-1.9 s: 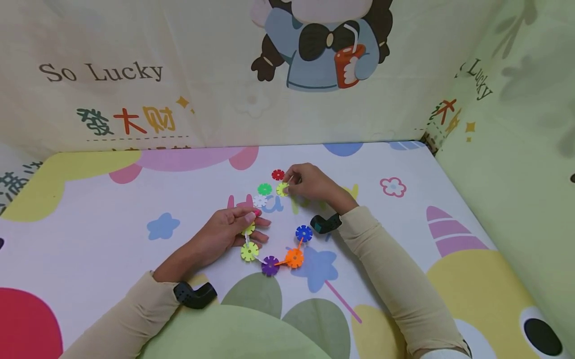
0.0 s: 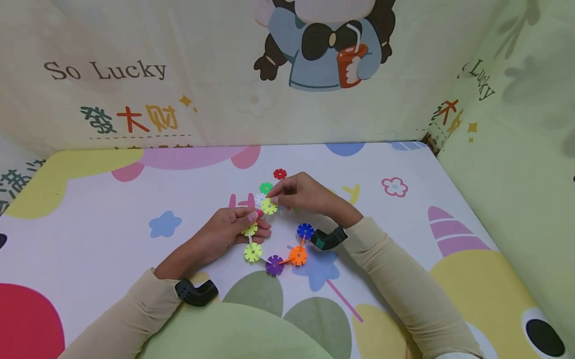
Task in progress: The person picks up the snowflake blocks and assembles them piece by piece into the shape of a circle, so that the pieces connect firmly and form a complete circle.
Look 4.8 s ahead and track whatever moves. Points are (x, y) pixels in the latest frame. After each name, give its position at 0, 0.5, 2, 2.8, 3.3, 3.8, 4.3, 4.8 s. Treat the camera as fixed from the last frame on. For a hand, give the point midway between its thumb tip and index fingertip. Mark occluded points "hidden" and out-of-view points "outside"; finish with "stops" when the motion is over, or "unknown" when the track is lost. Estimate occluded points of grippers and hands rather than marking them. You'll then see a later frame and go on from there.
yellow snowflake block: (270, 205) (265, 207) (262, 210) (256, 211) stops
right hand: (269, 201) (266, 203) (265, 207) (283, 179) (288, 169) (281, 168) (277, 173) (278, 174)

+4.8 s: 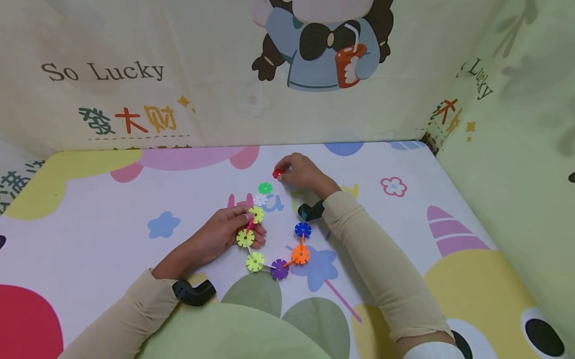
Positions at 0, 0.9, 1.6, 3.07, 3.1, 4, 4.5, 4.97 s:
red snowflake block: (278, 173) (280, 174) (284, 177) (271, 208) (271, 208) (269, 211) stops
right hand: (277, 174) (277, 178) (284, 178) (275, 208) (275, 208) (271, 215) stops

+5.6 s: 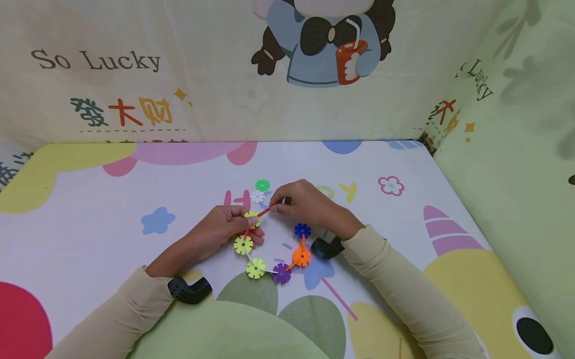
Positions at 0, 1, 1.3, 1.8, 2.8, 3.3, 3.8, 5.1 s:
multicolored snowflake block chain: (281, 273) (290, 258) stops
yellow snowflake block: (252, 219) (245, 224) (245, 224) (245, 225) (243, 223) (243, 223) (244, 224) (245, 230)
red snowflake block: (263, 212) (255, 210) (256, 211) (256, 211) (255, 210) (255, 210) (254, 211) (252, 220)
green snowflake block: (262, 185) (263, 185) (263, 185) (265, 186) (273, 195) (268, 200) (264, 205) (259, 211)
right hand: (270, 210) (264, 182) (261, 185) (265, 188) (276, 191) (270, 195) (265, 201) (258, 204)

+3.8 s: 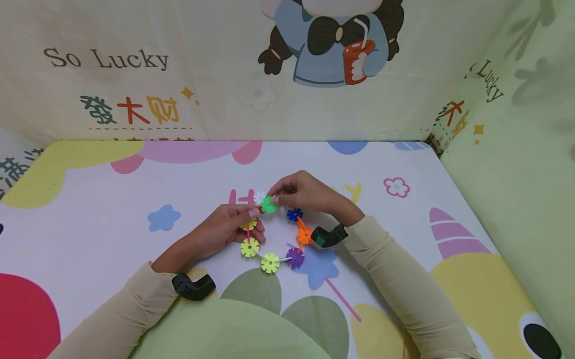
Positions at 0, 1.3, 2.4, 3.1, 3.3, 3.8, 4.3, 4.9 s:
red snowflake block: (259, 210) (256, 219) (251, 219) stops
green snowflake block: (269, 204) (264, 210) (259, 211) stops
white snowflake block: (259, 197) (259, 197) (259, 197) (260, 197) (261, 196) (264, 195) (271, 195) (276, 201)
right hand: (270, 200) (263, 204) (261, 191) (259, 197) (259, 197) (263, 197) (268, 197) (276, 205)

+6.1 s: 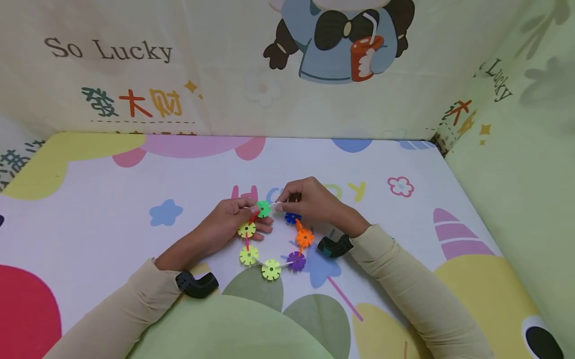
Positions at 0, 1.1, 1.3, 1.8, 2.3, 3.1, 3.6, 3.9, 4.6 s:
multicolored snowflake block chain: (296, 261) (295, 263) (297, 263) (297, 263) (301, 256) (305, 247) (306, 243) (304, 247) (302, 251)
right hand: (277, 209) (275, 215) (275, 214) (297, 214) (294, 208) (290, 200) (288, 197) (287, 200) (282, 206)

